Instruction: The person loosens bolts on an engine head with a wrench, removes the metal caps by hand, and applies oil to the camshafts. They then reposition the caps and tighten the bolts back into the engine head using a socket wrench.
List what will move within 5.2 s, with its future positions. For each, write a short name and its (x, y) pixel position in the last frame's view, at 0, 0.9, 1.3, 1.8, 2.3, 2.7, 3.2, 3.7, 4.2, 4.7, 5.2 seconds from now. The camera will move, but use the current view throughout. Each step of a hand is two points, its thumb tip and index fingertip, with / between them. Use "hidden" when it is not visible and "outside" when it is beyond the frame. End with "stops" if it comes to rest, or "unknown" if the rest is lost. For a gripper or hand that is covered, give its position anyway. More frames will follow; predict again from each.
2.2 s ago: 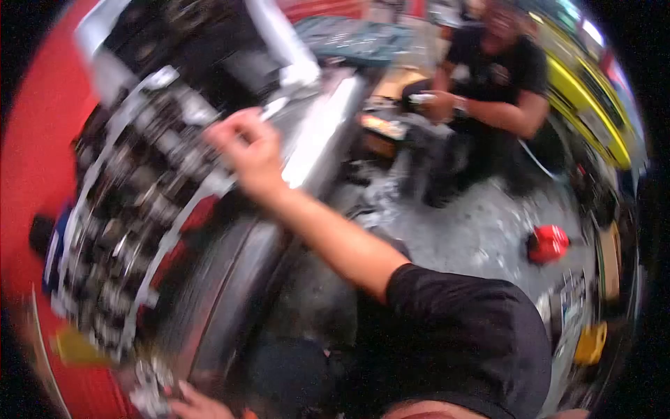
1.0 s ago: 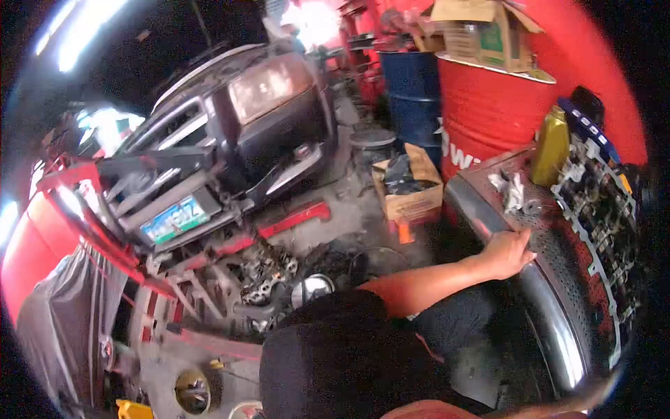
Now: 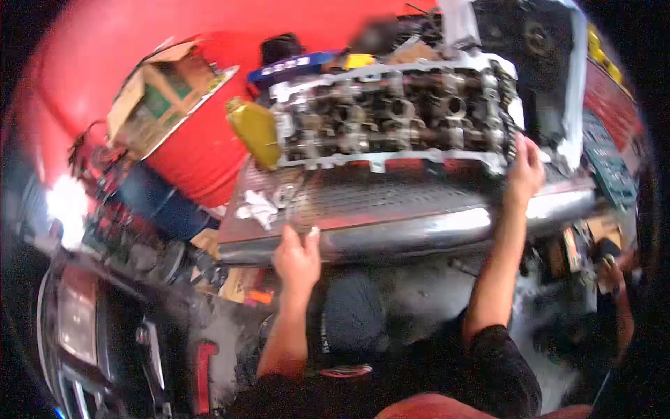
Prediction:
silver open-end wrench: (301, 230) (290, 234) (291, 235) (298, 235) (303, 229) (301, 232) (301, 225) (303, 221) (307, 229) (419, 235) (550, 167)
left hand: (311, 231)/(294, 237) (310, 231)/(289, 231) (305, 232)/(290, 222) (314, 232)/(300, 233) (316, 231)/(301, 224) (312, 233)/(295, 224) (320, 231)/(296, 226) (322, 229)/(300, 228) (322, 227)/(307, 220) (446, 241)/(428, 207) (562, 163)/(558, 125)
right hand: (517, 137)/(516, 137) (511, 133)/(511, 137) (511, 135)/(512, 141) (518, 142)/(517, 136) (527, 143)/(524, 131) (519, 144)/(520, 136) (506, 131)/(507, 121) (521, 129)/(516, 120) (516, 145)/(516, 135) (411, 209)/(420, 191) (408, 160)/(410, 133)

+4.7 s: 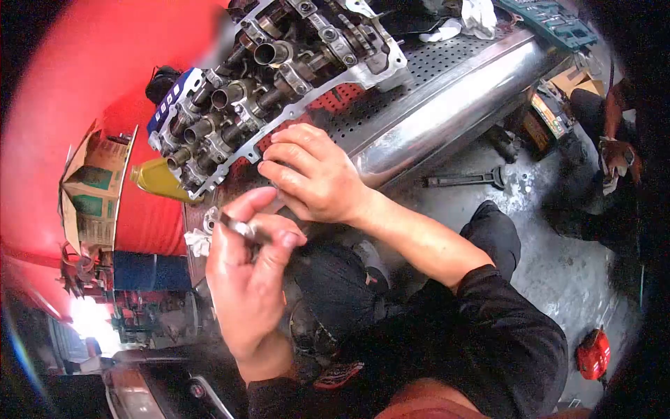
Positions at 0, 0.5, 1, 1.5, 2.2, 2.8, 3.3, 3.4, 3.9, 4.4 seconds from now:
silver open-end wrench: (251, 233) (337, 42) (410, 13) (192, 210) (245, 249) (243, 273) (242, 296) (188, 309) (117, 196) (338, 24)
left hand: (284, 224)/(261, 191) (353, 18)/outside (406, 36)/outside (229, 206)/(121, 170) (271, 257)/(256, 234) (225, 278)/(221, 260) (224, 283)/(232, 273) (168, 309)/(171, 285) (67, 223)/(71, 163) (376, 12)/(359, 4)
right hand: (280, 186)/(270, 167) (255, 139)/(243, 111) (269, 138)/(232, 109) (275, 164)/(260, 133) (272, 263)/(276, 255) (243, 221)/(230, 189) (246, 175)/(218, 146) (245, 174)/(214, 144) (256, 126)/(249, 98) (252, 108)/(238, 88)

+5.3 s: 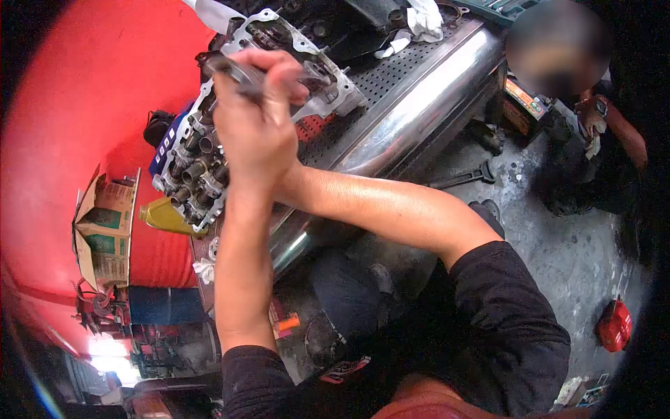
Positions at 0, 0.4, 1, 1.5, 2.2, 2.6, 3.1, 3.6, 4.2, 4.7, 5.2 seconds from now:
silver open-end wrench: (262, 79) (273, 45) (262, 63) (339, 127) (284, 46) (280, 40) (236, 230) (247, 234) stops
left hand: (289, 61)/(272, 63) (284, 21)/(278, 31) (275, 40)/(273, 45) (354, 103)/(339, 93) (256, 2)/(267, 18) outside (234, 246)/(230, 232) (236, 238)/(225, 230) (234, 242)/(222, 237) stops
right hand: (231, 159)/(221, 142) (229, 164)/(219, 153) (232, 159)/(227, 145) (243, 161)/(235, 141) (235, 158)/(234, 144) (255, 183)/(248, 169) (305, 86)/(318, 78) (328, 99)/(351, 95) (315, 87)/(344, 83) (302, 71)/(334, 66) (286, 55)/(318, 45)

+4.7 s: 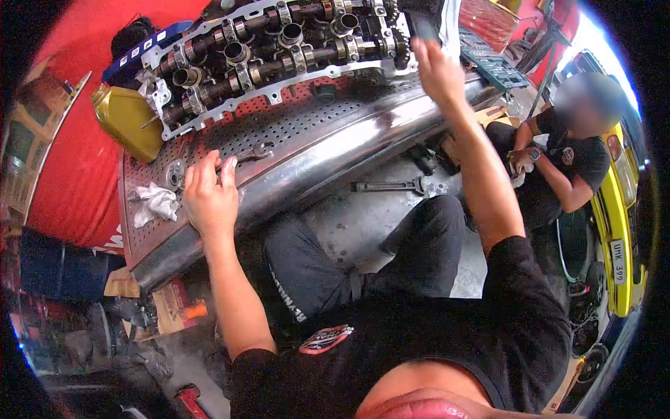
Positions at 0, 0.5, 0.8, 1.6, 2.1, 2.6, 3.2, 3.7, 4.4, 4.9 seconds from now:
left hand: (229, 161)/(215, 152) (230, 162)/(217, 155) (229, 163)/(215, 157) (80, 348)/(42, 337) unknown
right hand: (413, 42)/(421, 52) (413, 26)/(420, 35) (408, 55)/(417, 61) (505, 55)/(492, 31) unknown

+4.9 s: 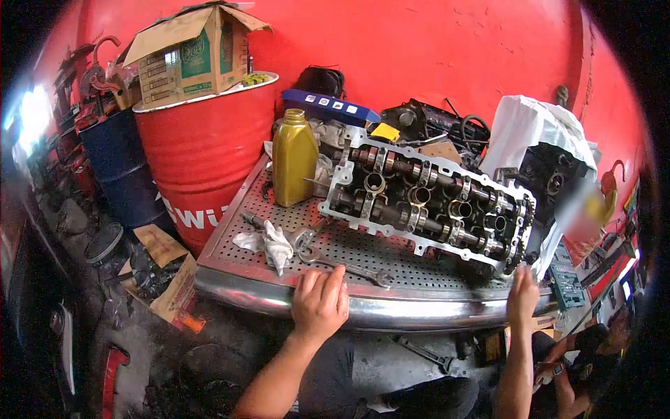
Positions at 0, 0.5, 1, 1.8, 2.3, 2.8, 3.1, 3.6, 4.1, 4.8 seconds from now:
left hand: (341, 284)/(341, 267) (342, 287)/(342, 269) (341, 286)/(343, 274) (341, 290)/(342, 277) (340, 291)/(343, 278) (339, 291)/(343, 278) (341, 293)/(344, 280) (340, 293)/(344, 279) (340, 296)/(343, 280) (379, 289)/(383, 276)
right hand: (522, 263)/(523, 266) (526, 241)/(526, 252) (524, 245)/(524, 257) (531, 223)/(534, 233) (533, 226)/(537, 232) (534, 219)/(536, 230) (533, 208)/(537, 214) (538, 234)/(538, 240) (530, 220)/(534, 227) (518, 261)/(516, 270)

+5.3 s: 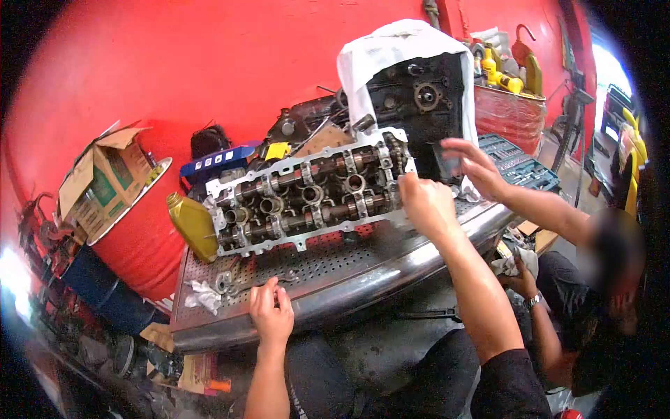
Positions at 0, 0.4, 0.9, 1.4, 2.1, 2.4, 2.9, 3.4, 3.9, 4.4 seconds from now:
right hand: (402, 186)/(412, 193) (403, 179)/(415, 186) (404, 179)/(414, 183) (414, 195)/(416, 185) (412, 199)/(418, 190) (408, 195)/(415, 197) (412, 194)/(415, 195) (431, 210)/(433, 201) (412, 210)/(416, 209) (413, 227)/(418, 204)

